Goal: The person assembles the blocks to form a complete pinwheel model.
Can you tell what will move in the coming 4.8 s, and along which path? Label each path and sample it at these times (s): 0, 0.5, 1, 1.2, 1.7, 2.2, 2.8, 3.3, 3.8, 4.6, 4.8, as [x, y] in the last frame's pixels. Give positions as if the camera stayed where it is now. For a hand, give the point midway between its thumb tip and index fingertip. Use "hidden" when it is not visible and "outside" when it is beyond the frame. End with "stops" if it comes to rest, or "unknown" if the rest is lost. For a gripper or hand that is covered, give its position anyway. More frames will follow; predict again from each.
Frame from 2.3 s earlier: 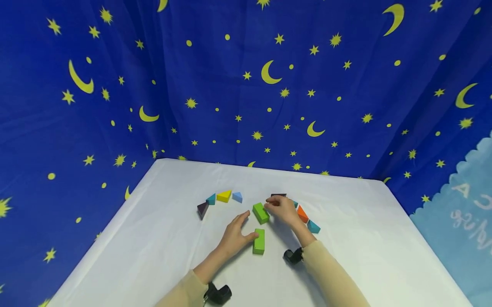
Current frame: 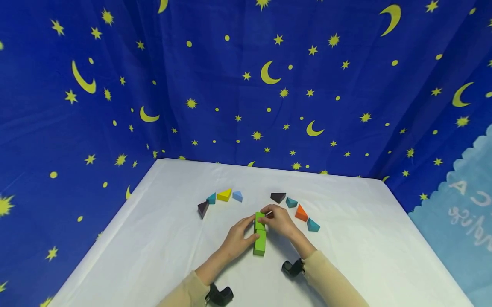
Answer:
teal triangular block: [291, 203] [291, 203] [291, 203] [291, 203] [291, 203] [287, 203] [280, 207] [275, 207] [262, 206] stops
right hand: [258, 216] [259, 217] [259, 218] [259, 217] [284, 196] [287, 201] [281, 202] [274, 206] [260, 204] [266, 204] [265, 204]

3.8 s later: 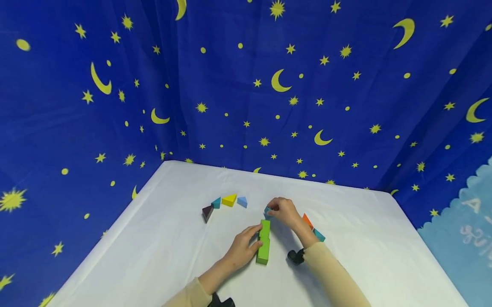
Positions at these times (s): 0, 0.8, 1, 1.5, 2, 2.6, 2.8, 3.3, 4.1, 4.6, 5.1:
right hand: [266, 211] [271, 211] [270, 210] [267, 212] [265, 216] [263, 217] [263, 218] [268, 217] [276, 223] [284, 203] [282, 206]

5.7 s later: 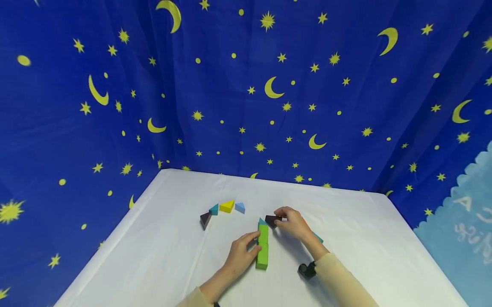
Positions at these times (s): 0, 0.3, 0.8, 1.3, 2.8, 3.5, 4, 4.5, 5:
teal triangular block: [319, 239] [319, 239] [319, 239] [319, 239] [313, 238] [313, 239] [315, 234] [305, 224] [284, 211]
right hand: [273, 218] [270, 218] [269, 217] [268, 218] [313, 236] [315, 236] [317, 231] [307, 221] [286, 208]

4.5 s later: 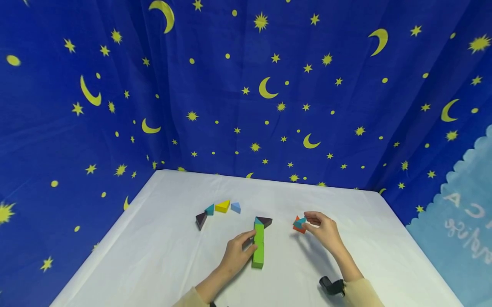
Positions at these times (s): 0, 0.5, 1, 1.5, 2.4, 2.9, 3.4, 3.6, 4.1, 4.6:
teal triangular block: [300, 223] [279, 210] [262, 207] [259, 213] stops
right hand: [302, 220] [281, 207] [264, 204] [261, 206] [260, 212] [265, 205] [298, 201] [302, 209] [299, 220] [297, 221]

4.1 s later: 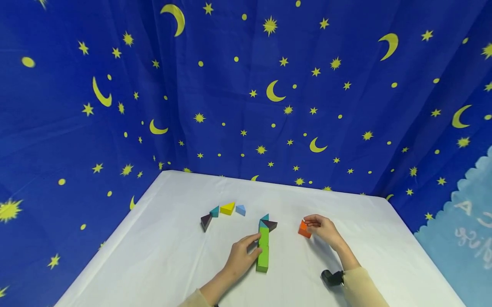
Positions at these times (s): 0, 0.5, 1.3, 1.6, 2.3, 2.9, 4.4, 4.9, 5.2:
orange triangular block: [304, 229] [302, 229] [300, 228] [301, 228] [291, 225] [269, 204] [263, 212] stops
right hand: [304, 225] [302, 225] [304, 223] [304, 224] [295, 222] [273, 201] [262, 208] stops

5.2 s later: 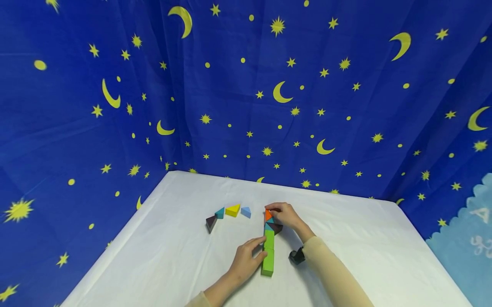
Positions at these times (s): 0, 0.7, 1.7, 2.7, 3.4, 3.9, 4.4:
light blue triangular block: [245, 211] [245, 211] [245, 211] [248, 211] [259, 219] [258, 220] [262, 218]
right hand: [266, 210] [275, 219] [270, 245] stops

